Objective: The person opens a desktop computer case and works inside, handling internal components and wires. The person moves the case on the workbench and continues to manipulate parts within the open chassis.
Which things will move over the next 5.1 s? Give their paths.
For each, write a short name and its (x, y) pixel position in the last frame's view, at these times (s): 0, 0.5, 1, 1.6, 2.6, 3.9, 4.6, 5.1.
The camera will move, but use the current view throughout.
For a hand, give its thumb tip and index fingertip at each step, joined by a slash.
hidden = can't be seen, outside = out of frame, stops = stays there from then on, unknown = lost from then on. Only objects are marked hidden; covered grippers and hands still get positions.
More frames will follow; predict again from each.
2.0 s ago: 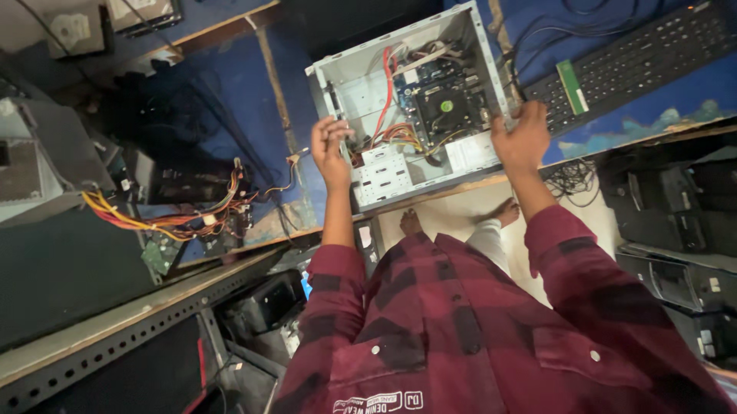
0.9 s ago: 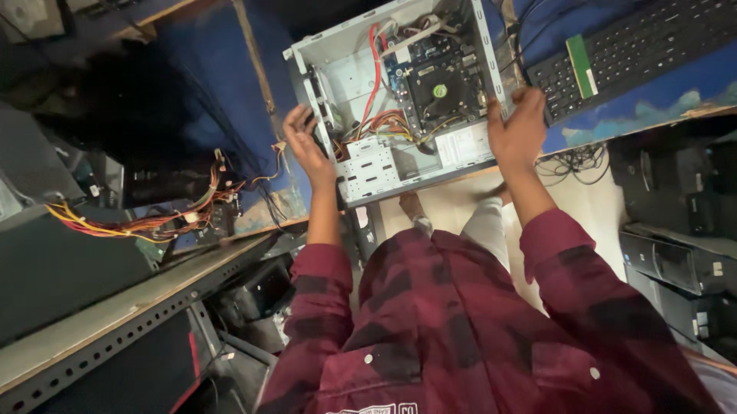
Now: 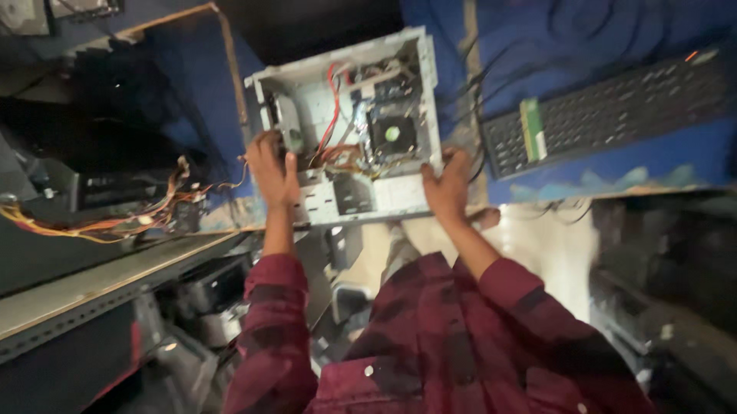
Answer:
left hand: (294, 152)/(277, 133) (303, 145)/(287, 138) (330, 162)/(318, 149) (335, 156)/(324, 151) (326, 171)/(320, 155) (336, 159)/(323, 152) stops
right hand: (426, 166)/(446, 152) (429, 150)/(448, 140) (436, 141)/(457, 134) (441, 147)/(462, 145) (443, 147)/(466, 144) (439, 147)/(464, 143) (437, 150)/(464, 145) (435, 152)/(459, 148)

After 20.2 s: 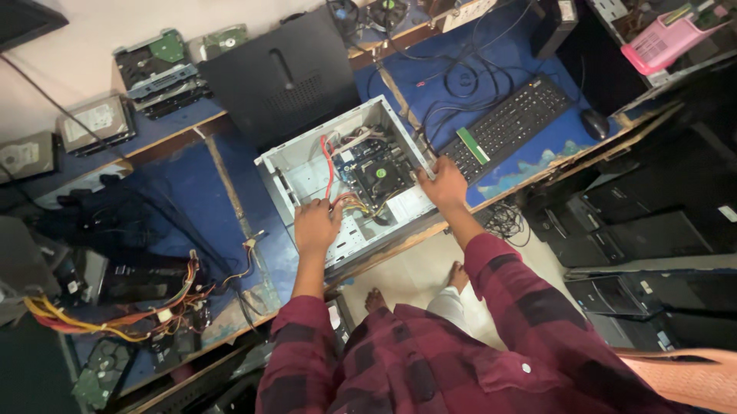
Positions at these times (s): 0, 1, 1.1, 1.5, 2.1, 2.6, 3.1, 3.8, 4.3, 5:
left hand: (340, 204)/(328, 209) (341, 203)/(329, 209) (342, 203)/(329, 210) (341, 203)/(329, 208) (341, 203)/(329, 209) (341, 203)/(328, 210) (340, 202)/(327, 204) (305, 193)/(288, 199) (303, 193)/(287, 194) (401, 190)/(381, 182)
right hand: (419, 171)/(438, 171) (420, 170)/(438, 168) (422, 172)/(437, 166) (422, 174)/(436, 164) (423, 174)/(436, 163) (422, 175)/(435, 164) (418, 176)/(418, 165) (407, 178)/(408, 152) (410, 168)/(408, 141) (409, 173)/(411, 149)

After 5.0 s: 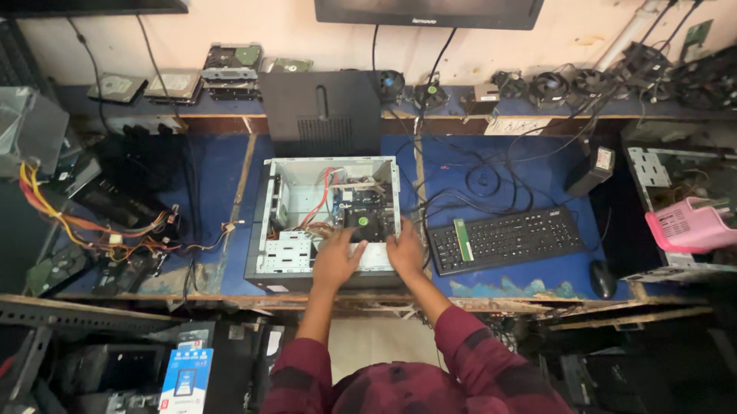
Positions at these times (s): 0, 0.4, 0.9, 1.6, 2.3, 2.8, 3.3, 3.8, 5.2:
left hand: (365, 244)/(354, 229) (364, 245)/(356, 246) stops

